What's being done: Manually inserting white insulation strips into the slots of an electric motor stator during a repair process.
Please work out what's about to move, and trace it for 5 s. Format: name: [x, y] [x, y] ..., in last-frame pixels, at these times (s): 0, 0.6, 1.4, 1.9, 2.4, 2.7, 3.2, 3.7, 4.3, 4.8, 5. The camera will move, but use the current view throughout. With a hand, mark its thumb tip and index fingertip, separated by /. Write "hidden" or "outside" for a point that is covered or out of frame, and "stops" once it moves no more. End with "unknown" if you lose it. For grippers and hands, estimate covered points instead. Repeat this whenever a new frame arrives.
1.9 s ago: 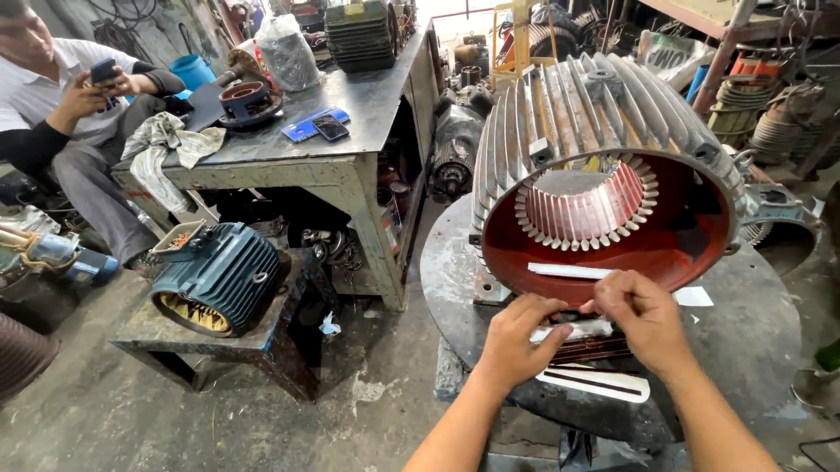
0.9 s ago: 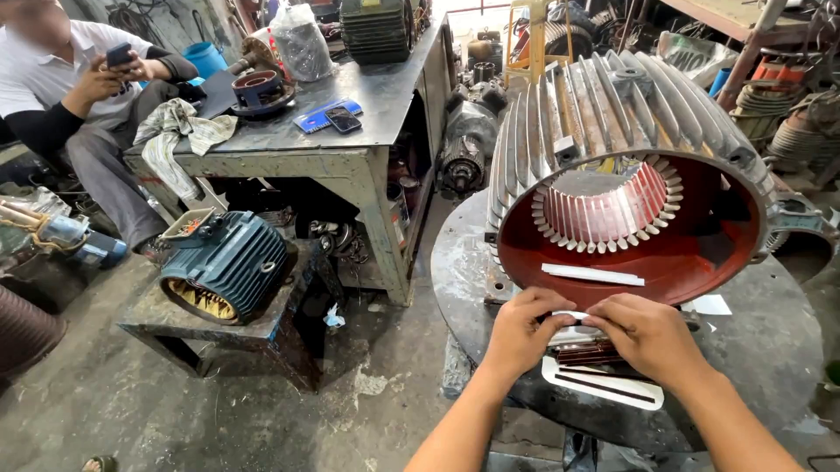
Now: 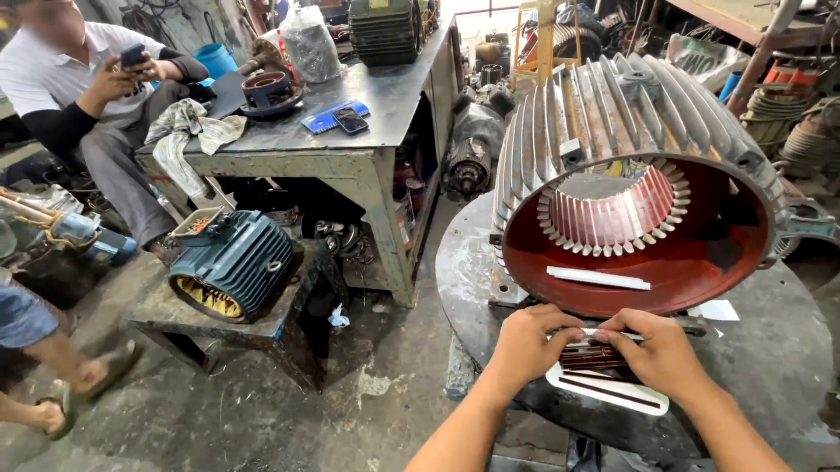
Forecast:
folded white insulation strip: [591, 333] [597, 331] [597, 323] [602, 327] [592, 329] [592, 330] [600, 322] [600, 277] [610, 278] stops
left hand: [578, 327]/[583, 329] [570, 322]/[578, 325] [574, 319]/[581, 311] [573, 323]/[577, 316] [565, 323]/[575, 328] [590, 329]/[590, 323] [586, 316]/[590, 308] [579, 331]/[577, 329] [572, 330]/[574, 324] [573, 318]/[567, 315] [571, 316]/[569, 311]
right hand: [601, 333]/[604, 339] [614, 331]/[620, 339] [625, 327]/[616, 324] [614, 338]/[612, 319] [613, 338]/[604, 330] [607, 340]/[601, 328] [617, 329]/[619, 324] [627, 272]/[637, 253] [601, 333]/[597, 321] [602, 325]/[601, 321] [612, 314]/[609, 309]

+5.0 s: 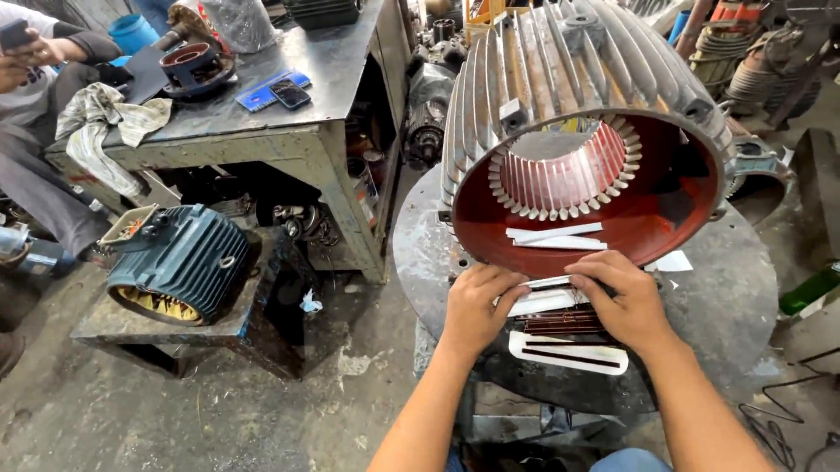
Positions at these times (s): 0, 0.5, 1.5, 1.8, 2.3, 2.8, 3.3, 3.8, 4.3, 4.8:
folded white insulation strip: [547, 282] [553, 279] [551, 250] [558, 257] [566, 257] [564, 248] [561, 246] [564, 250] [558, 247] [564, 255]
left hand: [528, 286]/[526, 281] [537, 274]/[539, 284] [554, 249]/[556, 243] [536, 238]/[540, 239] [558, 249]/[561, 246] [553, 245]/[560, 241] [553, 243]/[558, 241] [558, 250]/[567, 244] [542, 245]/[553, 238] [546, 252]/[556, 250]
right hand: [569, 278]/[566, 273] [561, 281]/[551, 263] [555, 257]/[553, 260] [548, 261]/[547, 246] [555, 260]/[553, 248] [575, 245]/[570, 247] [569, 244]/[566, 245] [565, 246]/[564, 244] stops

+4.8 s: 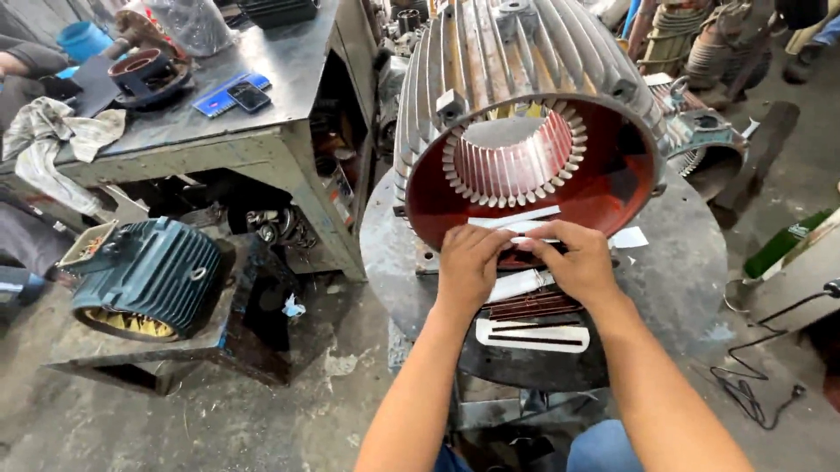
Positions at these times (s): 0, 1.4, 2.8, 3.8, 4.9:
small stack of folded white strips: [514, 219] [514, 219] [511, 224] [506, 212] [491, 231]
left hand: [503, 240]/[512, 237] [494, 236]/[501, 229] [487, 237]/[483, 213] [502, 224]/[490, 193] [465, 228]/[475, 208]
right hand: [521, 238]/[524, 233] [544, 226]/[546, 219] [529, 225]/[528, 209] [501, 245]/[499, 201] [518, 244]/[504, 230]

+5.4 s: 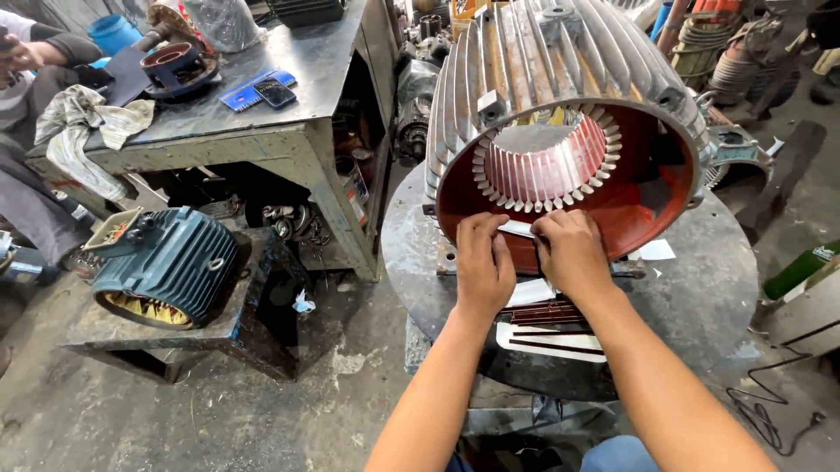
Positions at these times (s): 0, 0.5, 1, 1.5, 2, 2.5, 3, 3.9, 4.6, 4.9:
thick bundle of white insulation strips: [530, 292] [530, 292] [530, 292] [522, 295] [529, 299] [532, 299] [523, 293] [512, 282] [516, 286] [528, 304]
bunch of dark red slot wedges: [546, 315] [546, 315] [546, 315] [546, 315] [576, 327] [627, 316] [625, 327] stops
thin copper wire tie: hidden hidden hidden [556, 287] [559, 292] hidden hidden hidden [641, 261] [670, 247]
left hand: [494, 235]/[509, 219] [494, 237]/[510, 223] [505, 246]/[525, 241] [486, 309]/[475, 288] [494, 303]/[496, 290] [500, 307]/[502, 294] [482, 296]/[492, 286] [476, 290]/[482, 279] [473, 293]/[486, 281] [488, 300]/[499, 294]
right hand: [539, 243]/[536, 235] [543, 235]/[539, 235] [537, 233]/[538, 226] [588, 291]/[582, 283] [597, 329]/[590, 307] [578, 306]/[579, 285] [566, 302]/[565, 279] [558, 319]/[562, 315] [647, 265]/[643, 258] [680, 270]/[689, 245]

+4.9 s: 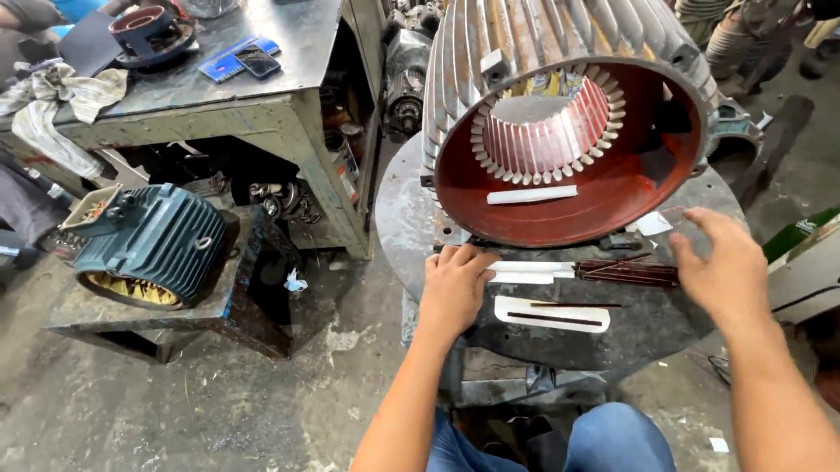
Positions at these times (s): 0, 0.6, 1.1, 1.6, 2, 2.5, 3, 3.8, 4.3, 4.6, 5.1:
thick bundle of white insulation strips: [528, 271] [526, 246] [524, 239] [537, 242] [536, 244] [532, 244] [531, 243] [528, 251] [527, 249] stops
left hand: [486, 270]/[497, 264] [494, 261]/[498, 248] [529, 251]/[530, 226] [528, 256]/[529, 238] [519, 256]/[519, 245] [521, 253]/[520, 240] [525, 262]/[528, 248] [525, 263]/[519, 251] [521, 261]/[520, 237] [518, 261]/[521, 235] [527, 260]/[525, 242]
right hand: [677, 236]/[686, 212] [561, 245]/[549, 209] [532, 243]/[512, 206] [546, 239]/[567, 213] [559, 233]/[571, 223] [545, 240]/[560, 208] [545, 235]/[551, 205] [549, 240]/[551, 217] [540, 246]/[548, 226] [527, 245]/[538, 225] [530, 256]/[539, 227]

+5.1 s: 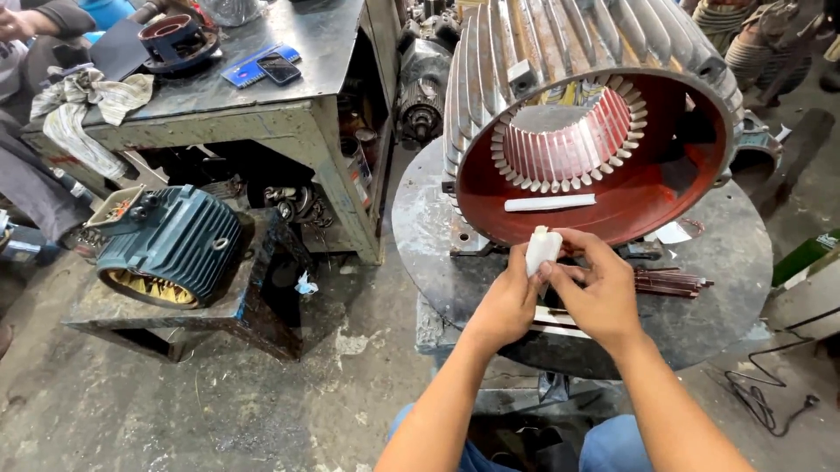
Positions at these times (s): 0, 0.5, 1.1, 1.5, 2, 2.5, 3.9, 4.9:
left hand: [546, 265]/[543, 248] [553, 277]/[540, 255] [551, 276]/[538, 256] [548, 276]/[540, 250] [548, 272]/[539, 257] [532, 264]/[535, 257] [560, 276]/[546, 233] [552, 265]/[553, 245]
right hand: [548, 262]/[557, 234] [557, 248]/[562, 232] [568, 229]/[566, 222] [550, 252]/[548, 234] [562, 250]/[564, 237] [575, 248]/[563, 226] [547, 262]/[537, 225] [545, 257]/[544, 228]

